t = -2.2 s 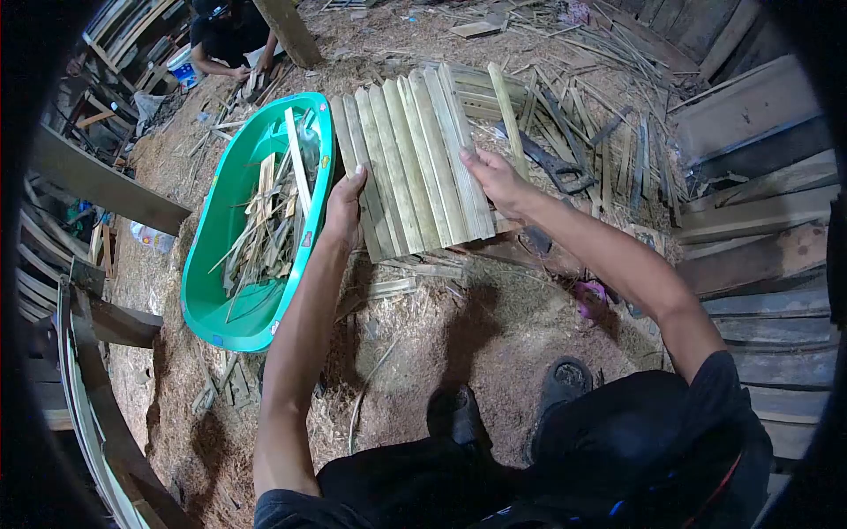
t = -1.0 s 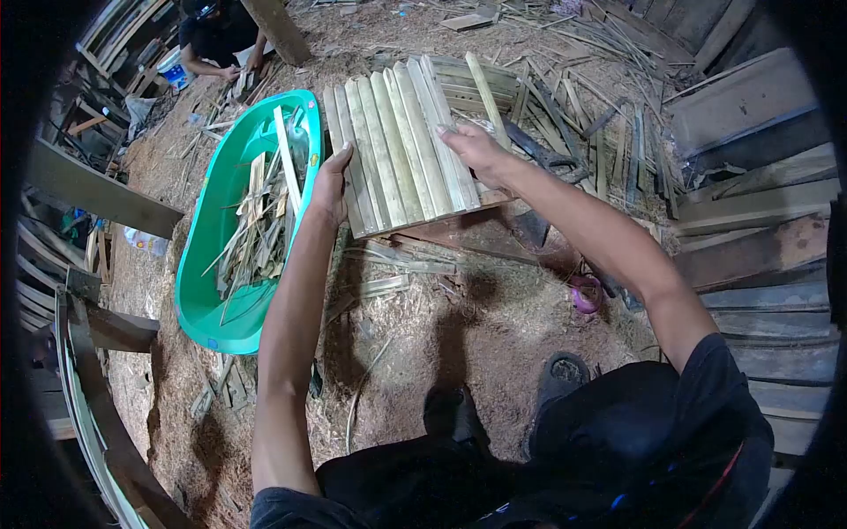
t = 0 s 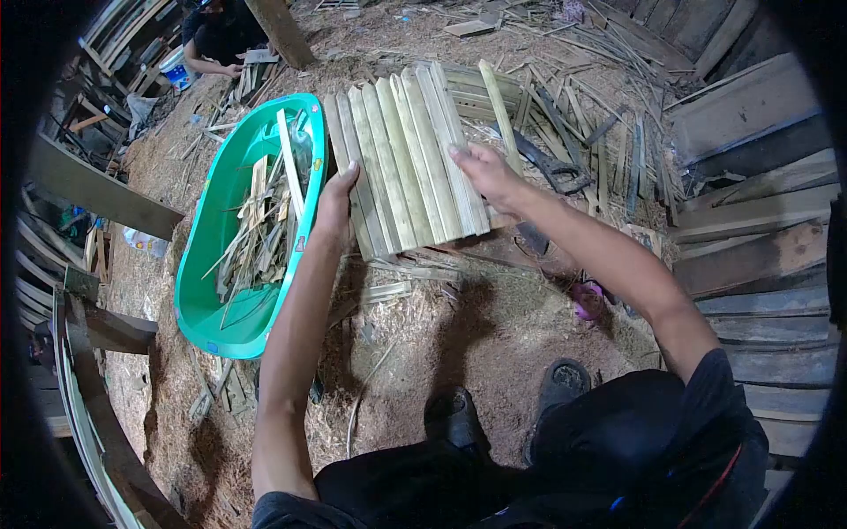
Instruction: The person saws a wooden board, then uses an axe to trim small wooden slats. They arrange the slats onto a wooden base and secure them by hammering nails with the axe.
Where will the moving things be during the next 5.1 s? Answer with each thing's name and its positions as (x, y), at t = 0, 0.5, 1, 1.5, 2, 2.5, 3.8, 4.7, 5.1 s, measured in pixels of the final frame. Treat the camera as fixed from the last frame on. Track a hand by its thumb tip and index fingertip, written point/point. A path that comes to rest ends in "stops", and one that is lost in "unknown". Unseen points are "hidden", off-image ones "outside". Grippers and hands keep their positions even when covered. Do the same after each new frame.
wooden box frame with bamboo slats: (408, 161) (409, 152) (417, 169) stops
long bamboo slat: hidden hidden hidden (611, 175) (614, 174) (622, 179) (560, 117) (576, 128) (517, 137)
left hand: (355, 161)/(375, 162) (361, 154)/(369, 153) (359, 157)/(361, 158) (453, 187)/(442, 163) (557, 201)/(553, 186) (588, 189)/(587, 182) (560, 155)/(560, 152) (538, 141)/(544, 129) (514, 140)/(519, 145)
right hand: (449, 146)/(443, 156) (449, 133)/(455, 137) (474, 154)/(467, 135) (520, 183)/(513, 170) (599, 206)/(607, 202) (615, 205)/(606, 203) (569, 223)/(557, 209) (603, 54)/(585, 59) (565, 77)/(548, 84)

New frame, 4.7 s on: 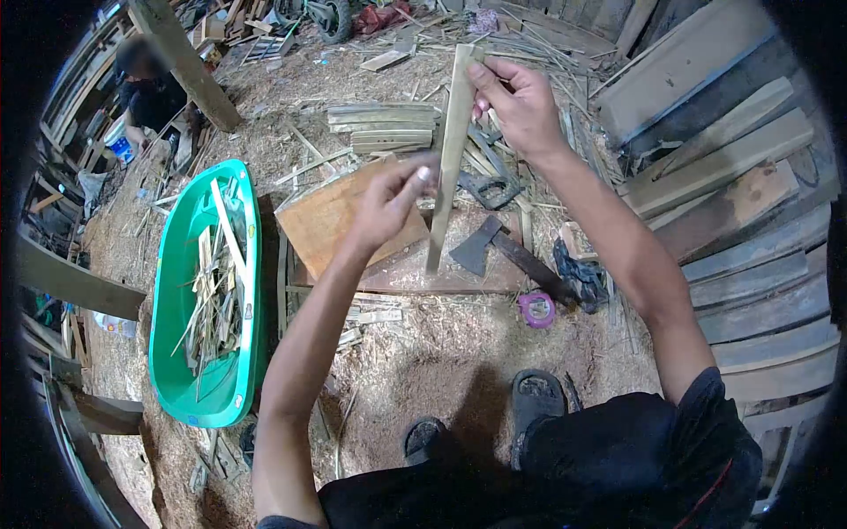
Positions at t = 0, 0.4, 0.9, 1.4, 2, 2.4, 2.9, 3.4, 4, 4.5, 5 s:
wooden box frame with bamboo slats: (341, 216) (341, 216) (341, 216) (352, 223) (328, 204) (339, 215) (337, 215) (336, 217) (336, 209) (351, 212) (352, 214)
long bamboo slat: (451, 156) (404, 178) (366, 170) (389, 162) (401, 189) (386, 197) (385, 194) (380, 192) (380, 185) (411, 165) (472, 171)
left hand: (431, 174)/(439, 158) (411, 177)/(420, 180) (351, 140)/(366, 144) (352, 191)/(343, 176) (382, 260)/(376, 238) (400, 279)/(392, 236) (405, 282)/(396, 237) (409, 282)/(400, 238) (401, 267)/(394, 224) (371, 214)/(369, 179) (377, 194)/(355, 168)
right hand: (471, 68)/(458, 78) (449, 101)/(435, 112) (400, 227)/(389, 226) (419, 208)/(407, 204) (431, 253)/(420, 264) (426, 272)/(419, 286) (424, 277)/(418, 295) (424, 273)/(416, 292) (416, 262)/(411, 281) (429, 223)/(421, 242) (475, 216)/(468, 223)

